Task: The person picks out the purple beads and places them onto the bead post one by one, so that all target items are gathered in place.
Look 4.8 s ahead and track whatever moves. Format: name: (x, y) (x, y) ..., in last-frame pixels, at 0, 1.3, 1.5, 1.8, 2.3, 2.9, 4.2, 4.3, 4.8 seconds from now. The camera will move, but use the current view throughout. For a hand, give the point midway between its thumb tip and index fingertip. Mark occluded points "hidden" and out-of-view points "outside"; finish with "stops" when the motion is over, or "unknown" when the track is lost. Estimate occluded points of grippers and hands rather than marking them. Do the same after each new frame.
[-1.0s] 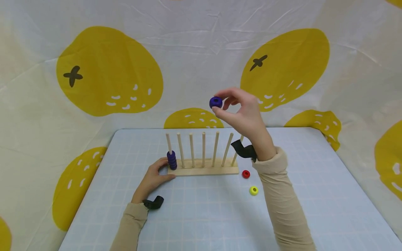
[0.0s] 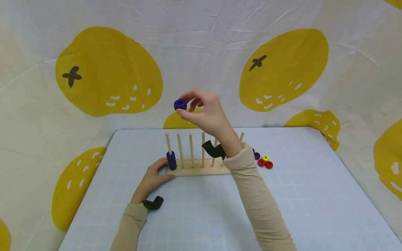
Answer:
purple bead: (180, 105) (166, 129) (165, 130) (165, 130) (166, 135) (167, 136) (170, 151) stops
right hand: (177, 106) (163, 130) (162, 132) (162, 132) (164, 136) (164, 137) (164, 137) (163, 136) (168, 133)

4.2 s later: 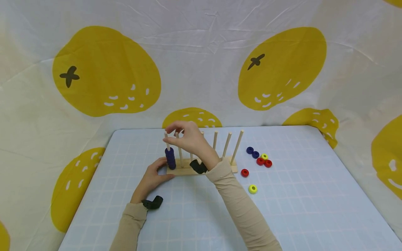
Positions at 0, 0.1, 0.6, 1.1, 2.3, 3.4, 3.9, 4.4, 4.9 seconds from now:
right hand: (163, 136) (162, 136) (167, 132) (186, 131) (246, 131) (261, 142) (258, 150) (257, 153) (257, 154)

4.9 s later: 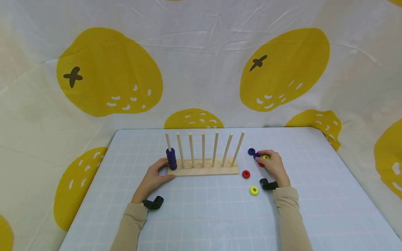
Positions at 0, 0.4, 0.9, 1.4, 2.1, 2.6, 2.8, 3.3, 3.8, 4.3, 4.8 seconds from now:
purple bead: (257, 155) (257, 155) (257, 155) (258, 154) (260, 152) (262, 148) (263, 146) (266, 141) (266, 135) (265, 129) (260, 122)
right hand: (258, 156) (258, 155) (258, 155) (259, 154) (262, 151) (263, 148) (265, 145) (268, 139) (268, 134) (267, 127) (261, 120)

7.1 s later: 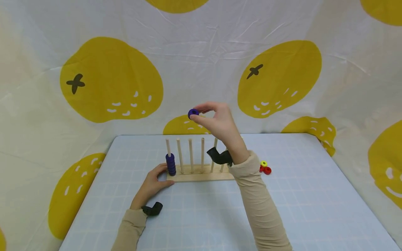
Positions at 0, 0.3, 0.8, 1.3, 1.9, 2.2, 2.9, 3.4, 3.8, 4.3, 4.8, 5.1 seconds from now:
purple bead: (193, 114) (186, 116) (176, 123) (168, 131) (166, 137) (167, 138) (167, 142) (169, 153) stops
right hand: (190, 114) (183, 117) (171, 124) (164, 133) (163, 138) (163, 139) (163, 140) (164, 139) (167, 137) (185, 137) (206, 140) (228, 138)

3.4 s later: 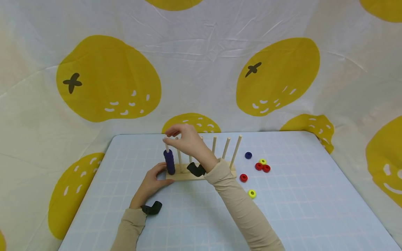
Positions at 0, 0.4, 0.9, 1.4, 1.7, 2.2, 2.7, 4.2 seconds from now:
right hand: (162, 138) (166, 136) (183, 136) (205, 139) (226, 137) (255, 131) (257, 133) (249, 155)

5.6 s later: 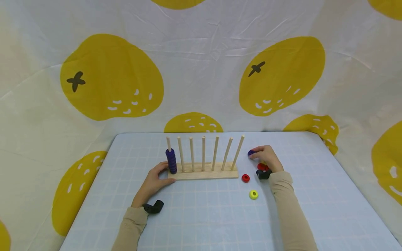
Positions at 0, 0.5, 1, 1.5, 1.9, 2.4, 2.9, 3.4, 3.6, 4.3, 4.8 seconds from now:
purple bead: (251, 153) (253, 150) (255, 145) (258, 139) (259, 133) (258, 125) (255, 116) (247, 110) (243, 108) (233, 107) (224, 108)
right hand: (252, 155) (253, 151) (256, 145) (258, 140) (258, 134) (257, 125) (254, 116) (246, 111) (242, 109) (232, 107) (222, 108)

